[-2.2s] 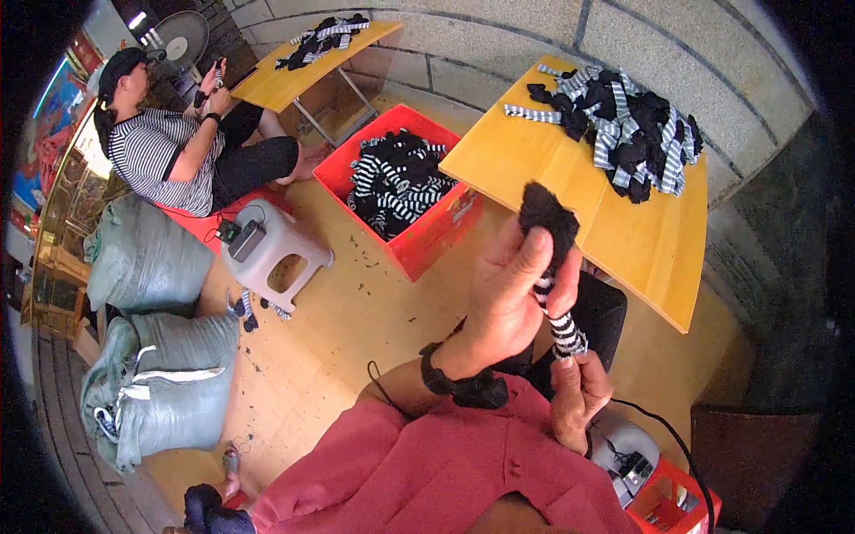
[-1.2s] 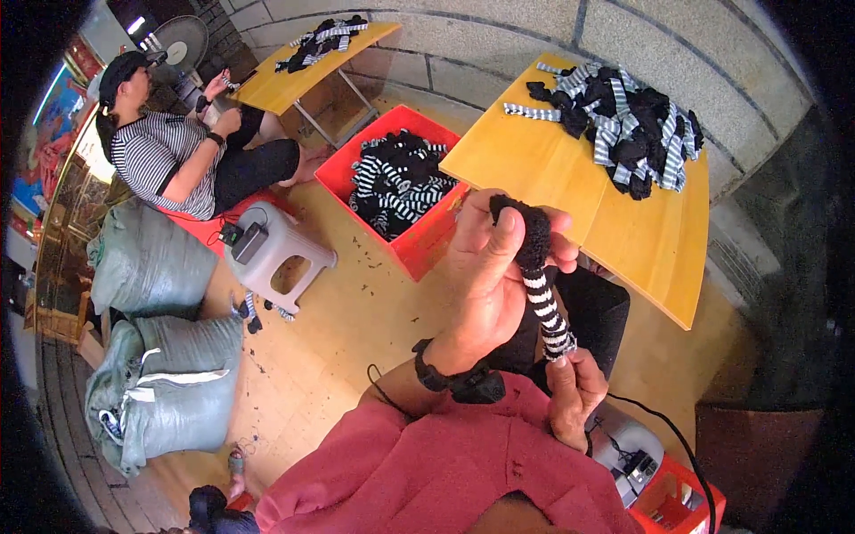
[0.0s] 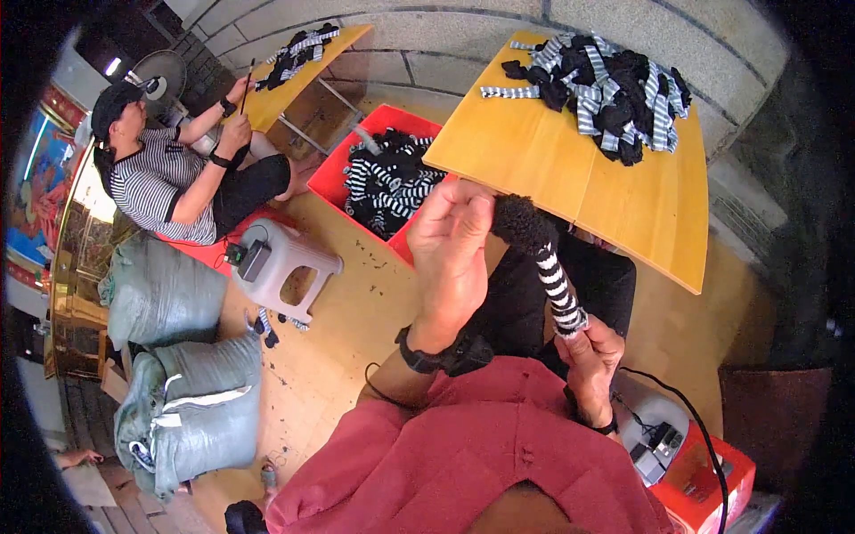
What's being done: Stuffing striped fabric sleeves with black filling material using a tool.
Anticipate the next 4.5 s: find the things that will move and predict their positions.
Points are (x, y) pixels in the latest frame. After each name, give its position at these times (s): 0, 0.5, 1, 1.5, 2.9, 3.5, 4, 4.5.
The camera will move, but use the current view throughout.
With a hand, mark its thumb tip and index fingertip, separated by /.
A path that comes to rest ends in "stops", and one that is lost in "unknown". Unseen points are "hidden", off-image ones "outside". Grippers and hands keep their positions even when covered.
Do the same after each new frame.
striped fabric sleeve with black end: (546, 263) (552, 264) (551, 257) (533, 246) (560, 251) (581, 265) (562, 254) (585, 252)
left hand: (486, 207)/(489, 199) (498, 220)/(491, 213) (523, 232)/(517, 212) (517, 212)/(525, 186) (528, 209)/(516, 185) (525, 222)/(541, 215) (514, 204)/(525, 202) (545, 220)/(540, 175)
right hand: (567, 329)/(561, 330) (569, 328)/(563, 328) (560, 332)/(542, 340) (564, 330)/(561, 324) (577, 325)/(577, 317) (582, 329)/(581, 329) (576, 331)/(567, 335) (588, 325)/(581, 334)

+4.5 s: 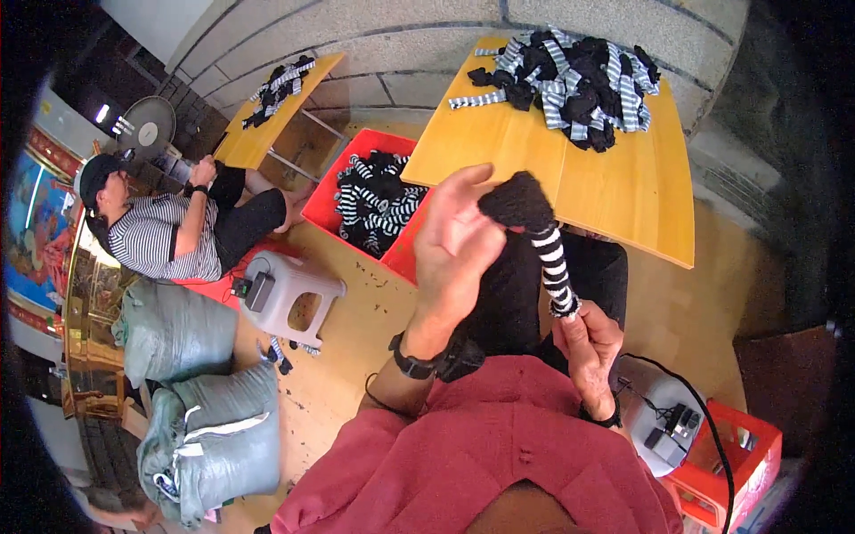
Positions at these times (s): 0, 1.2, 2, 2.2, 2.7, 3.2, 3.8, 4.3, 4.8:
striped fabric sleeve with black end: (546, 242) (514, 260) (498, 259) (509, 264) (494, 259) (494, 261) (518, 263) (505, 262) (494, 262)
left hand: (492, 216)/(485, 175) (461, 215)/(518, 204) (448, 208)/(500, 190) (461, 216)/(514, 214) (462, 206)/(487, 178) (428, 210)/(495, 205) (447, 214)/(489, 216) (460, 213)/(485, 186) (464, 227)/(502, 233)
right hand: (567, 314)/(561, 323) (541, 329)/(526, 337) (537, 328)/(531, 337) (536, 329)/(526, 336) (532, 332)/(525, 336) (531, 335)/(525, 337) (538, 334)/(528, 333) (530, 335)/(518, 342) (530, 334)/(516, 339)

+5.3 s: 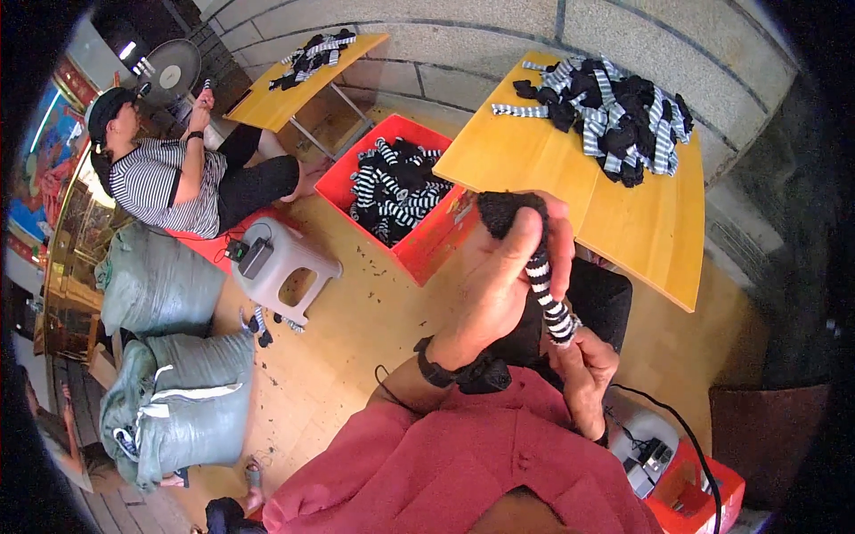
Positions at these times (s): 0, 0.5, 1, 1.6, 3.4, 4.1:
striped fabric sleeve with black end: (537, 266) (545, 272) (546, 273) (519, 275) (474, 202) (498, 213)
thin metal rod: hidden hidden hidden hidden (563, 265) (547, 295)
left hand: (519, 204)/(555, 209) (558, 258)/(569, 297) (539, 238)/(549, 211) (493, 210)/(481, 188) (442, 176)/(444, 166) (510, 210)/(522, 206)
right hand: (559, 340)/(556, 347) (554, 340)/(545, 340) (554, 337)/(557, 309) (551, 338)/(553, 309) (585, 295)/(583, 292) (553, 307)/(570, 270)

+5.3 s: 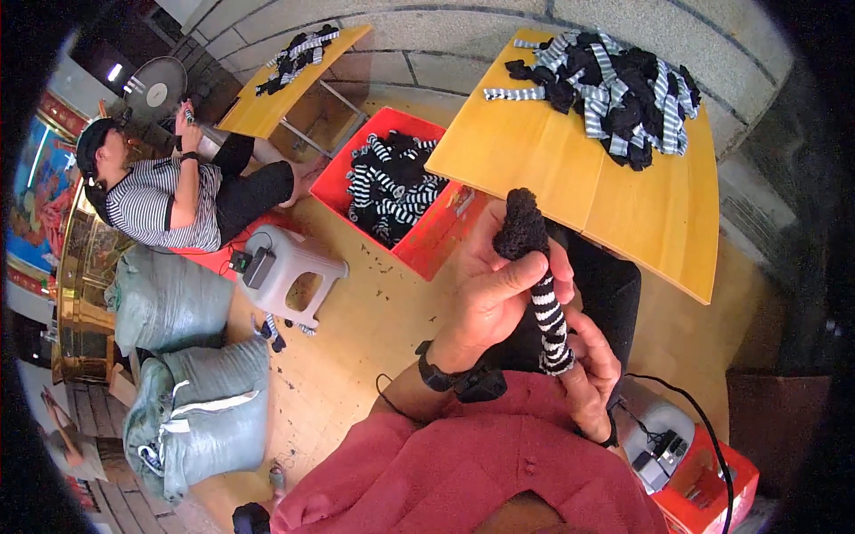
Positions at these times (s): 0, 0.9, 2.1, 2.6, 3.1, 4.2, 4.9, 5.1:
striped fabric sleeve with black end: (540, 280) (530, 299) (521, 285) (515, 283) (520, 294) (521, 290) (527, 310) (534, 306)
left hand: (537, 261)/(527, 221) (512, 253)/(540, 235) (498, 245)/(488, 202) (479, 245)/(487, 225) (499, 260)/(507, 246) (478, 246)/(516, 224) (537, 313)/(555, 334) (550, 311)/(561, 333)
right hand: (560, 360)/(571, 315) (559, 365)/(568, 330) (570, 372)/(579, 330) (560, 375)/(574, 336) (563, 380)/(573, 338) (560, 381)/(568, 338) (568, 380)/(572, 335) (565, 373)/(565, 325)

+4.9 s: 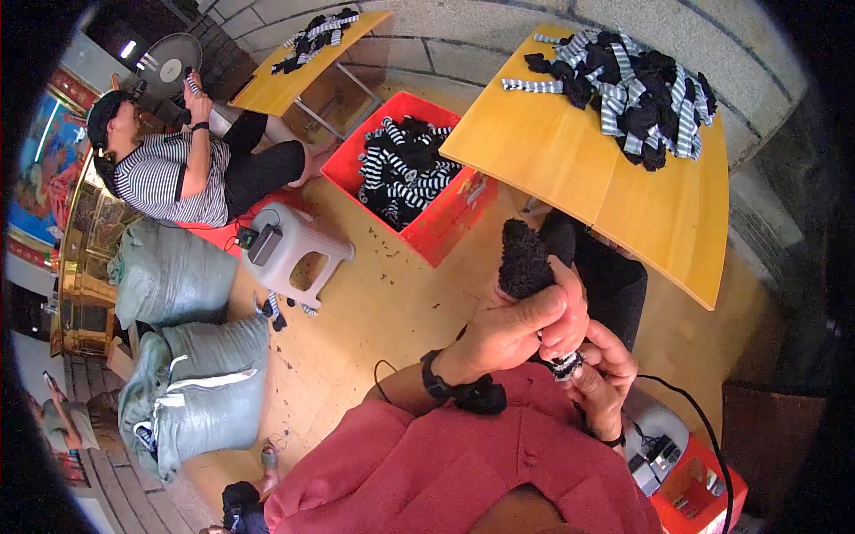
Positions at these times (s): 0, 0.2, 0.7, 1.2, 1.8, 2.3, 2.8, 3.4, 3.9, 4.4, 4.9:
striped fabric sleeve with black end: (537, 294) (544, 290) (566, 286) (560, 280) (548, 273) (541, 271) (572, 274) (586, 275) (583, 280) (575, 270) (552, 265)
left hand: (550, 292)/(566, 316) (562, 292)/(572, 316) (520, 227)/(578, 205) (522, 203)/(524, 190) (529, 225)/(505, 178) (522, 220)/(497, 205) (551, 256)/(515, 214) (577, 258)/(548, 209) (573, 263)/(550, 235) (561, 242)/(551, 209) (522, 198)/(561, 203)
right hand: (573, 370)/(578, 324) (570, 362)/(572, 314) (583, 356)/(567, 307) (567, 349)/(567, 331) (563, 349)/(571, 316) (564, 345)/(565, 319) (572, 347)/(577, 319) (572, 350)/(581, 319) (579, 345)/(588, 314) (576, 347)/(585, 315) (571, 350)/(583, 317)

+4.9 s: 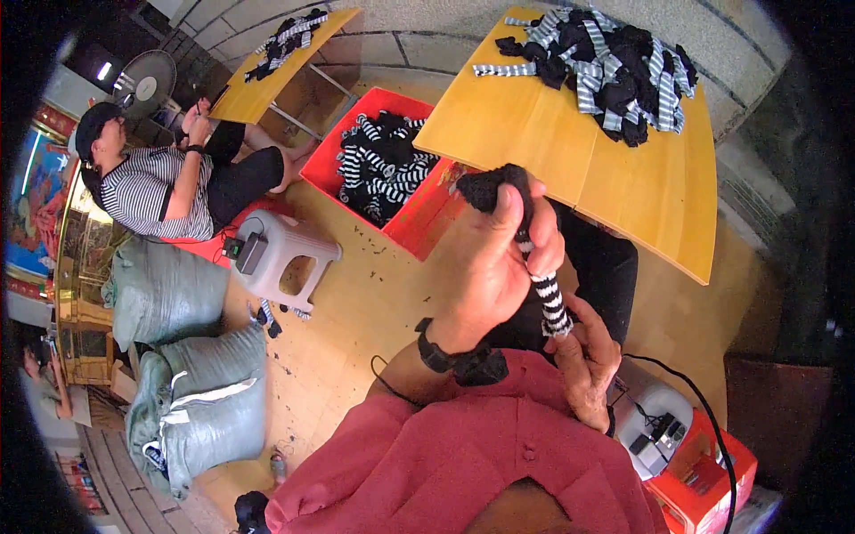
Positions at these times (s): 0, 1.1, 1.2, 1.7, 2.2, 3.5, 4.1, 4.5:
striped fabric sleeve with black end: (532, 251) (520, 240) (516, 237) (537, 271) (548, 278) (546, 262) (555, 275) (549, 273)
left hand: (490, 185)/(533, 186) (470, 179)/(506, 156) (470, 181)/(509, 158) (498, 226)/(550, 199) (517, 251)/(563, 198) (483, 197)/(527, 170) (535, 228)/(567, 209) (494, 213)/(550, 194)
right hand: (560, 336)/(571, 302) (553, 341)/(560, 306) (552, 343)/(561, 307) (556, 345)/(569, 307) (566, 352)/(556, 310) (564, 338)/(574, 300) (568, 349)/(583, 308) (566, 346)/(576, 306)

